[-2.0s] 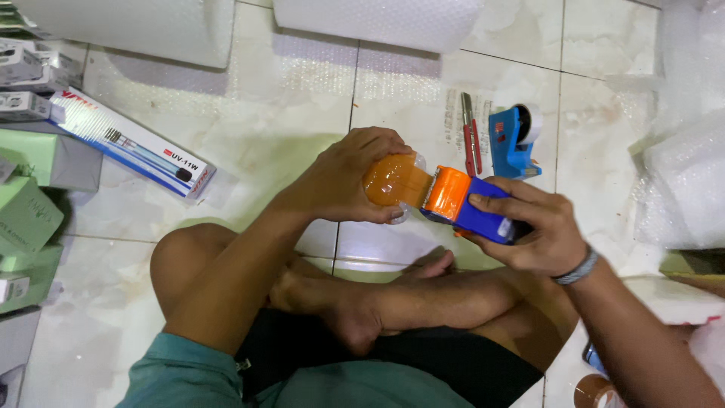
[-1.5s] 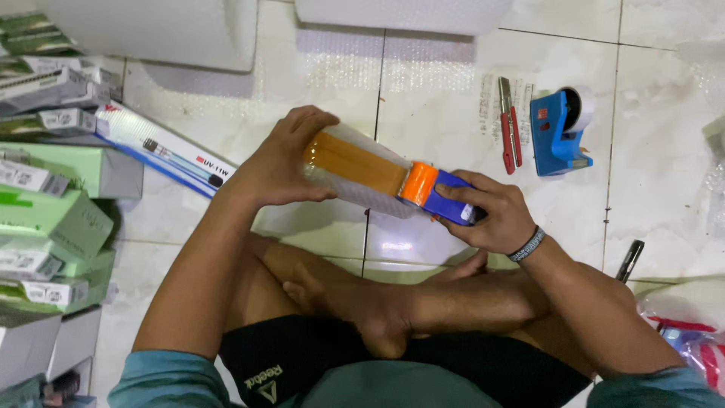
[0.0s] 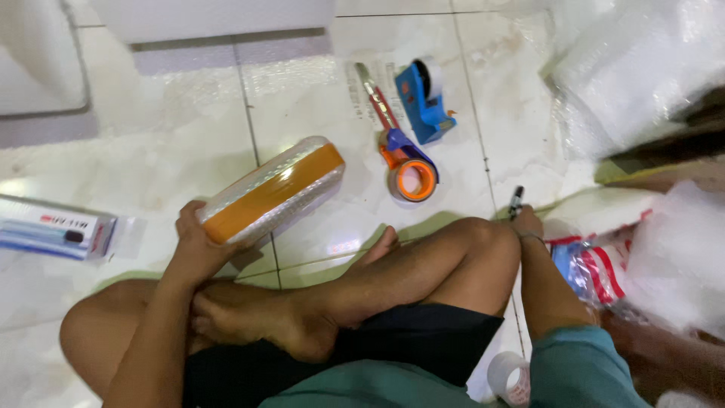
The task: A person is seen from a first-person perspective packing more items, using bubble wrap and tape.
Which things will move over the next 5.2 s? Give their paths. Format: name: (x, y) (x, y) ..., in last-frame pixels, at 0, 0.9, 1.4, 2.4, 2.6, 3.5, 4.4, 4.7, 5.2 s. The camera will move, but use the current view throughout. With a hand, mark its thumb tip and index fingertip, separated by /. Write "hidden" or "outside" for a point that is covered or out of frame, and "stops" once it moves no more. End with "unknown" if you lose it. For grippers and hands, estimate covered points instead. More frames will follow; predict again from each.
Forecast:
bubble-wrapped parcel with brown tape: (272, 193) (254, 199) (276, 192) (282, 195) (281, 193) (285, 195) (292, 195) (291, 195) (282, 194)
black marker: (515, 205) (360, 204) (312, 210) (332, 213) (321, 209) (343, 208) (352, 201) (354, 200) (384, 215)
black marker cap: (519, 194) (297, 261) (206, 197) (210, 196) (209, 194) (197, 191) (203, 189) (202, 188) (282, 228)
left hand: (260, 252)/(206, 210) (293, 271)/(281, 276) (245, 215)/(224, 211) (244, 213)/(225, 211) (244, 212)/(224, 210) (245, 216)/(219, 205) (245, 208)/(224, 203) (245, 209)/(223, 202) (290, 241)/(274, 224)
right hand: (501, 217)/(523, 205) (339, 204)/(344, 216) (280, 217)/(283, 206) (293, 210)/(296, 212) (286, 207)/(291, 210) (305, 205)/(303, 199) (311, 194)/(314, 199) (314, 190)/(317, 198) (324, 219)/(338, 230)

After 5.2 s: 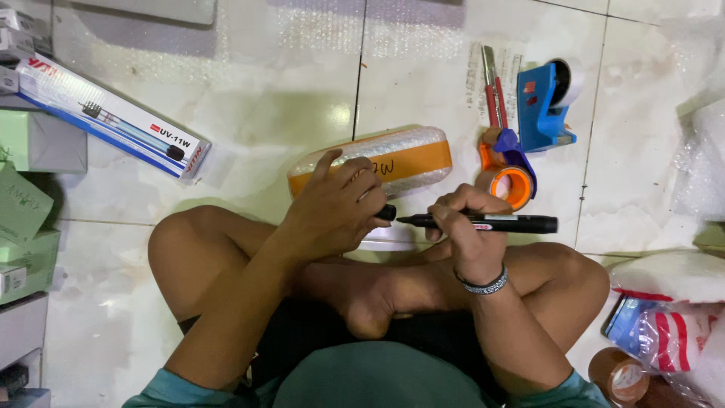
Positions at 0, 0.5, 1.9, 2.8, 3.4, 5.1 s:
bubble-wrapped parcel with brown tape: (374, 165) (374, 165) (279, 179) hidden hidden hidden
black marker: (481, 222) (521, 237) (564, 233) (564, 233) (564, 233) hidden
black marker cap: (386, 212) (473, 245) hidden hidden hidden hidden
left hand: (391, 227)/(375, 204) (476, 267)/(454, 238) (110, 206)/(131, 133) (303, 149)/(304, 147) (321, 189)/(314, 180) (335, 178)/(314, 136)
right hand: (440, 216)/(450, 232) (494, 223)/(501, 239) (395, 265)/(404, 165) (367, 123)/(373, 105) (441, 198)/(446, 187) unknown

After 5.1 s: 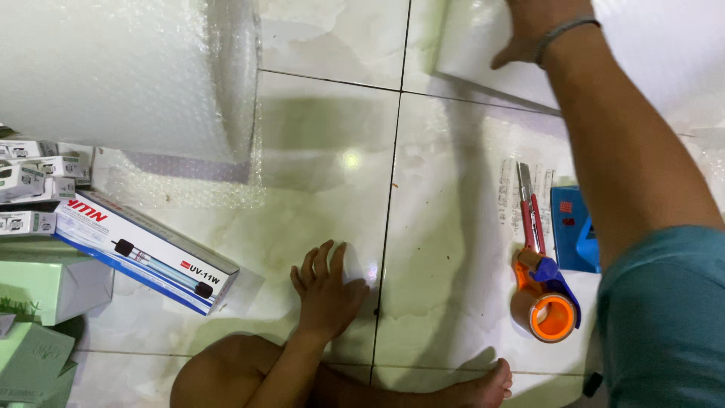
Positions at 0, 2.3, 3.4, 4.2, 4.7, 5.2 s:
narrow bubble wrap roll: (130, 74) hidden (418, 32) (418, 32) (413, 23) (427, 24)
red utility knife: (530, 209) (530, 209) (364, 81) (519, 180) stops
bubble wrap sheet: hidden (386, 167) (368, 184) (377, 202) (384, 226) (383, 222)
left hand: (364, 294)/(343, 252) (390, 300)/(376, 274) (384, 140)/(342, 103) (401, 240)/(367, 191) (419, 274)/(378, 224) (220, 243)/(147, 280)

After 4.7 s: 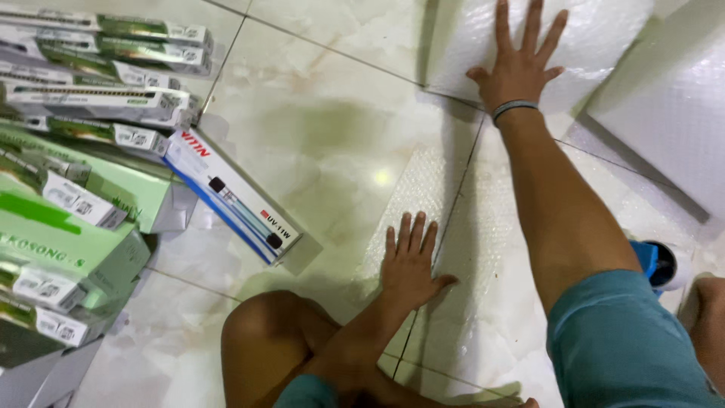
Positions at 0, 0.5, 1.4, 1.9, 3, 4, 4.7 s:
white and blue UV-11W box: (231, 196) (225, 186) outside outside outside outside (453, 379)
narrow bubble wrap roll: (527, 51) (563, 72) stops
UV lamp with black cord and adapter: hidden hidden hidden hidden hidden outside (456, 366)
left hand: (461, 285)/(434, 228) (285, 207)/(213, 222) outside/(496, 380) outside outside outside/(488, 363) outside/(457, 360)
right hand: (473, 77)/(506, 6) (416, 308)/(448, 269) outside outside outside outside outside

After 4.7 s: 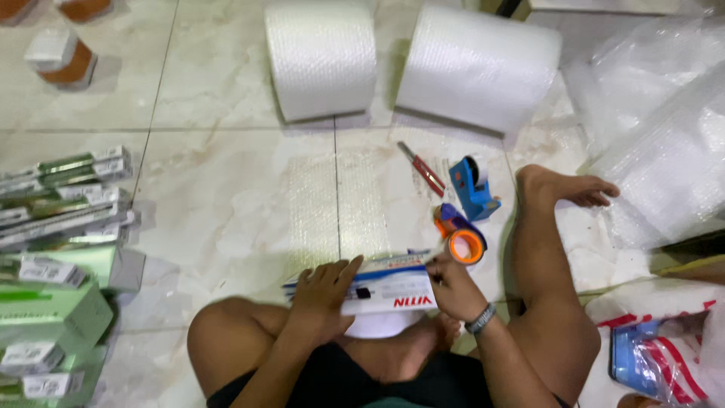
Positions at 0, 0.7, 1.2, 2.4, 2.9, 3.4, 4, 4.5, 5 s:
white and blue UV-11W box: (368, 286) (270, 268) (205, 246) (154, 297) stops
UV lamp with black cord and adapter: (373, 281) (376, 279) (374, 282) (214, 264) (272, 250) (337, 259) (342, 261) (342, 259) (340, 244)
black suction cup clip: hidden hidden (349, 217) (352, 218) (351, 309) stops
left hand: (351, 318)/(356, 263) (257, 292)/(256, 258) (208, 285)/(186, 240) (184, 248)/(189, 256) (251, 228)/(250, 236) (248, 290)/(246, 264) (332, 282)/(335, 285) (323, 278)/(325, 275) (330, 258)/(333, 247)
right hand: (414, 278)/(411, 281) (403, 274)/(407, 272) (406, 269)/(417, 275) (361, 236)/(355, 227) (302, 262)/(297, 233) (363, 268)/(347, 262) (346, 282)/(343, 263) (352, 271)/(347, 263) (347, 240)/(347, 239)

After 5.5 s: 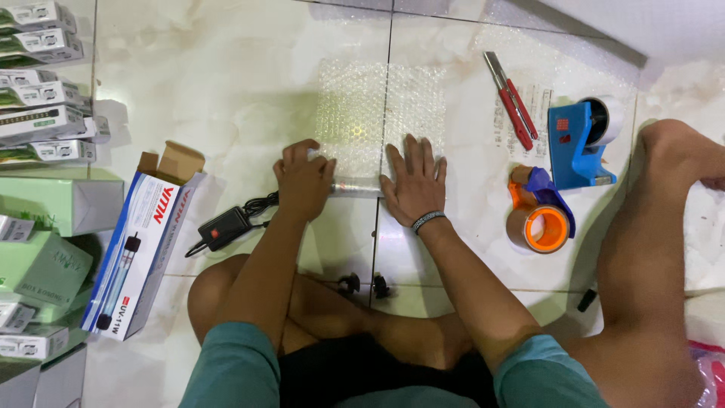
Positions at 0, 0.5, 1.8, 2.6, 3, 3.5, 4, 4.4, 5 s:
white and blue UV-11W box: (136, 249) (136, 249) (136, 249) (136, 249) (136, 249) (136, 249) (130, 252) (364, 235) (400, 292)
bubble wrap sheet: (381, 130) (378, 107) (414, 93) (493, 158) (553, 193) (437, 260) (632, 285) (539, 215) (613, 271)
UV lamp with black cord and adapter: (372, 186) (374, 145) (414, 97) (508, 179) (585, 254) (434, 276) (625, 312) (526, 252) (617, 298)
left hand: (334, 167)/(328, 178) (373, 185)/(384, 151) (419, 141)/(392, 130) (539, 268)/(522, 230) (604, 310)/(558, 292) (395, 297)/(424, 231) (179, 217)/(157, 164) (379, 262)/(355, 182) (441, 331)/(453, 254)
right hand: (388, 183)/(393, 156) (395, 117)/(398, 86) outside (499, 217)/(517, 218) (579, 261)/(688, 246) (428, 298)/(432, 268) (587, 332)/(587, 280) (491, 307)/(512, 265) (552, 287)/(562, 286)

